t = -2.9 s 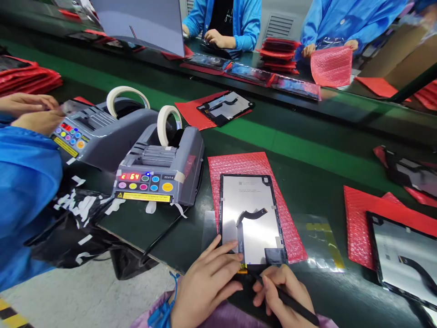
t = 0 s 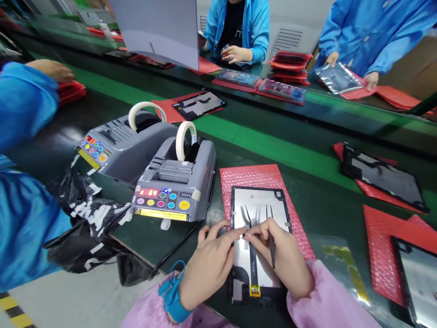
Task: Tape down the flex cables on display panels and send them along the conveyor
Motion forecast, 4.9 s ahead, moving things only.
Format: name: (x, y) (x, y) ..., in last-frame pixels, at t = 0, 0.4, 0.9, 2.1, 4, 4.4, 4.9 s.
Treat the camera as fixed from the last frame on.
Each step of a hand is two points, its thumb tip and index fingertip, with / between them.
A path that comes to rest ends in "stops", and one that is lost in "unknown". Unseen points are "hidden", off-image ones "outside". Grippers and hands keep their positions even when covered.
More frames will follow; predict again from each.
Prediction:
display panel with flex cable: (261, 239) (261, 239) (261, 239) (261, 239) (322, 191) (379, 171) (360, 149)
red bubble wrap bag: (263, 219) (263, 219) (263, 219) (263, 219) (304, 182) (362, 166) (360, 139)
display panel with flex cable: (384, 178) (384, 178) (384, 178) (384, 178) (384, 178) (384, 178) (277, 121)
red bubble wrap bag: (374, 180) (374, 180) (374, 180) (374, 180) (374, 180) (374, 180) (270, 120)
black tweezers: (271, 242) (271, 243) (270, 243) (274, 250) (376, 182) outside (276, 151)
left hand: (227, 246)/(245, 235) (216, 252)/(245, 246) (211, 248)/(242, 236) (219, 247)/(243, 243) (233, 254)/(251, 243) unknown
right hand: (248, 235)/(265, 243) (249, 236)/(265, 244) (248, 233)/(264, 242) (250, 242)/(252, 255) (348, 175)/(372, 180) (415, 150)/(436, 162) (278, 152)/(279, 147)

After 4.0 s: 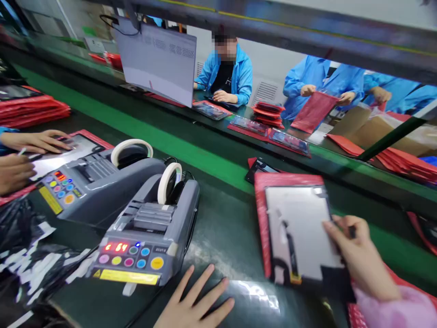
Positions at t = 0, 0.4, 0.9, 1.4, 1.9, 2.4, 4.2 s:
display panel with flex cable: (304, 235) (349, 213) (330, 197) stops
red bubble wrap bag: (287, 223) (335, 207) (329, 187) stops
display panel with flex cable: (263, 169) (263, 169) (260, 169) (288, 167) (328, 327) (302, 272) (258, 269)
red bubble wrap bag: (253, 164) (253, 164) (254, 175) (266, 181) outside outside outside
black tweezers: (347, 231) (393, 214) (260, 190) (322, 193) (355, 322) outside outside
right hand: (324, 222)/(344, 227) (372, 198)/(389, 210) (262, 191)/(263, 186) (299, 193)/(312, 195) (333, 313)/(354, 321) outside outside

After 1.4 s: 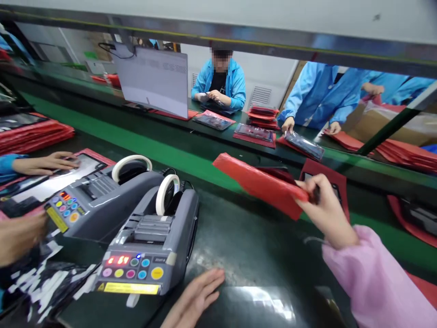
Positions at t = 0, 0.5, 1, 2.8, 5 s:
display panel with flex cable: (273, 173) (323, 327) (300, 275) (257, 272) (257, 272)
red bubble wrap bag: (259, 186) outside outside outside outside
black tweezers: (315, 194) (361, 324) outside outside hidden
left hand: (197, 284)/(216, 265) (280, 325)/(269, 289) (268, 299)/(250, 262) outside/(250, 311) (132, 315)/(134, 307)
right hand: (293, 195)/(306, 197) (338, 316)/(360, 323) outside outside unknown

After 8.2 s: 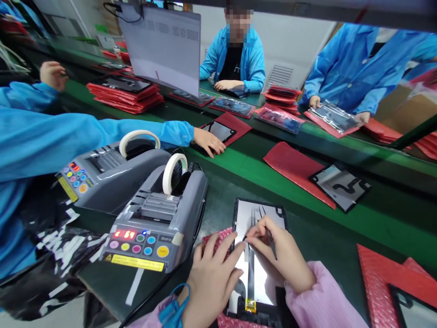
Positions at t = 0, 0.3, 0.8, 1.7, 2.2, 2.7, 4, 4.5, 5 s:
display panel with flex cable: (259, 259) (259, 259) (259, 259) (259, 259) (307, 275) (279, 303) (350, 187) stops
display panel with flex cable: (340, 186) (340, 186) (340, 186) (340, 186) (340, 186) (340, 186) (274, 155) (280, 149) (302, 316)
red bubble wrap bag: (297, 170) (297, 170) (297, 170) (297, 170) (297, 170) (297, 170) (236, 144) (243, 151) (237, 241)
black tweezers: (269, 235) (284, 239) (269, 243) (305, 243) (375, 274) (305, 263) hidden (283, 167) outside
strip of white tape: (245, 241) (248, 243) (246, 255) hidden hidden hidden hidden hidden hidden
left hand: (232, 266)/(244, 245) (235, 257)/(242, 244) (226, 259)/(239, 249) (239, 296)/(244, 260) (229, 258)/(235, 229) (233, 282)/(235, 250) (231, 284)/(245, 262) (227, 287)/(243, 264) (276, 325)/(262, 278)
right hand: (249, 236)/(262, 240) (259, 234)/(276, 239) (247, 246)/(260, 240) (287, 229)/(302, 235) (330, 255)/(351, 259) (294, 249)/(299, 240) (256, 173)/(259, 166) (281, 170)/(283, 165) outside

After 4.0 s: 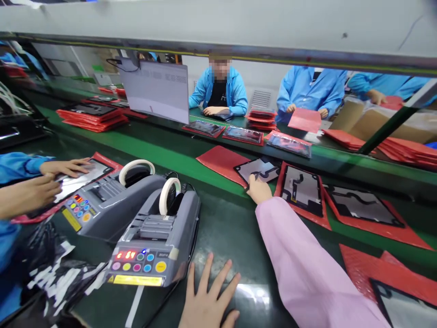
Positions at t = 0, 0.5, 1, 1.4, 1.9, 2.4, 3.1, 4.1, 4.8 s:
display panel with flex cable: (258, 171) (260, 167) (284, 310) outside outside (257, 308) (259, 289) stops
red bubble wrap bag: (225, 164) (233, 171) (232, 255) (256, 288) outside (259, 316) (258, 293) stops
black tweezers: hidden (267, 181) outside (299, 314) (403, 296) (349, 313) outside outside outside
left hand: (229, 302)/(240, 276) (226, 305)/(238, 278) outside/(257, 290) outside outside/(232, 295) outside/(230, 285) outside outside outside
right hand: (246, 189)/(249, 181) (265, 184)/(267, 179) outside (280, 295)/(274, 274) (357, 286)/(376, 290) (329, 299)/(321, 299) (349, 312)/(354, 325) outside outside

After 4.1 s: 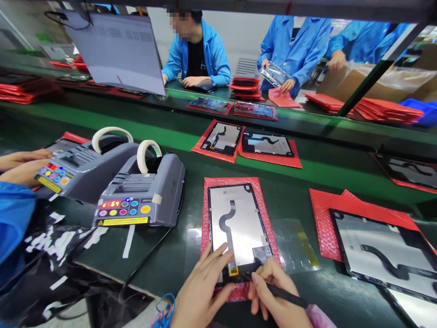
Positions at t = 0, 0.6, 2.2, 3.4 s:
black tweezers: (280, 292) (274, 292) (286, 267) hidden
strip of white tape: (128, 241) (128, 241) (237, 267) hidden
left hand: (226, 283)/(234, 254) (228, 282)/(235, 255) (217, 293)/(224, 273) (220, 268)/(224, 238)
right hand: (252, 273)/(258, 288) (245, 275)/(250, 292) (239, 261)/(263, 262) unknown

